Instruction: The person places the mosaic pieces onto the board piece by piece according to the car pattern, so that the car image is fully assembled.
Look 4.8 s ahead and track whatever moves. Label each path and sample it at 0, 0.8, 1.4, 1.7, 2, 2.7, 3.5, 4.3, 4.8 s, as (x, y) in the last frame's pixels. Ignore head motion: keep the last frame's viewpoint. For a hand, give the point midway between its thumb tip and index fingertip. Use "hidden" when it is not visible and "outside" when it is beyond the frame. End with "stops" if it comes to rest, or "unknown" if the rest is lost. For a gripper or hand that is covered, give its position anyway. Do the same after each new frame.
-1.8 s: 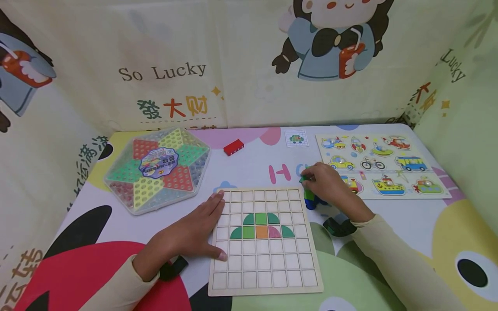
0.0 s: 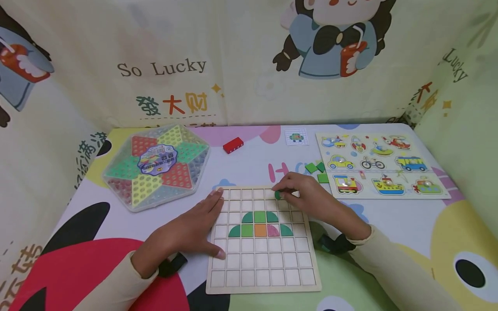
dark green quarter-circle tile: (278, 195) (250, 222) (236, 250) (232, 251) (231, 251) (232, 247) (233, 242) (233, 240) (235, 244)
right hand: (277, 195) (248, 224) (230, 252) (225, 251) (224, 251) (224, 254) (226, 249) (228, 244) (239, 223)

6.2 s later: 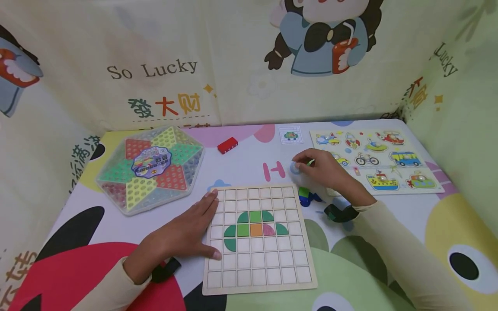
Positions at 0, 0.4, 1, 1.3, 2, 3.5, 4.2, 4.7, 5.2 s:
light green square tile: (304, 166) (304, 166) (304, 166) (303, 169) (299, 171) (283, 179) (266, 202) (253, 219) (242, 238)
right hand: (297, 164) (307, 160) (301, 168) (300, 170) (301, 173) (282, 178) (264, 202) (250, 220) (239, 241)

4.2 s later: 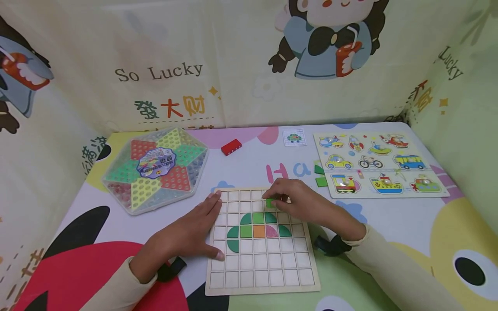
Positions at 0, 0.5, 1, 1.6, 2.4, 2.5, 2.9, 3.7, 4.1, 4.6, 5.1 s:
light green square tile: (269, 203) (256, 220) (245, 239) (243, 248) stops
right hand: (267, 203) (253, 221) (243, 242) (238, 250) (238, 255) (238, 256) (238, 251) (251, 235) (272, 215) (293, 200) (307, 192)

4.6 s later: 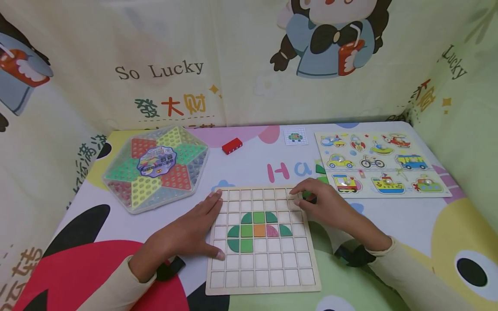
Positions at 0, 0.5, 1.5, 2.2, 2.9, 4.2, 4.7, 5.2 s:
light green square tile: (307, 194) (307, 194) (306, 193) (306, 191) (287, 206) (258, 246) stops
right hand: (294, 200) (309, 191) (307, 194) (308, 191) (287, 207) (255, 246) stops

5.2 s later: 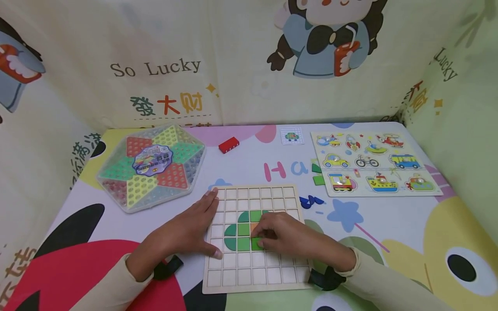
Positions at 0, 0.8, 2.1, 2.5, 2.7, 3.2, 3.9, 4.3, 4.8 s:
light green square tile: (318, 181) (318, 181) (318, 180) (313, 181) (308, 181) (304, 180) stops
right hand: (254, 244) (262, 222) (321, 178) (315, 179) (310, 179) (308, 178) (304, 185) (308, 181) (307, 181)

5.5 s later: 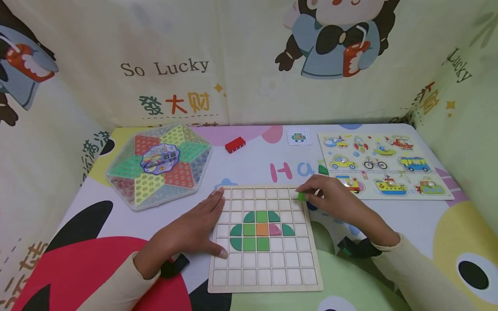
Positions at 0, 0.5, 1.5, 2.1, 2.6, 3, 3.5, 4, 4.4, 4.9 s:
light green square tile: (301, 196) (292, 212) (275, 244) stops
right hand: (303, 196) (292, 211) (274, 242) (272, 245) (290, 209) (310, 183) (324, 168) (321, 167) (321, 167) (318, 171)

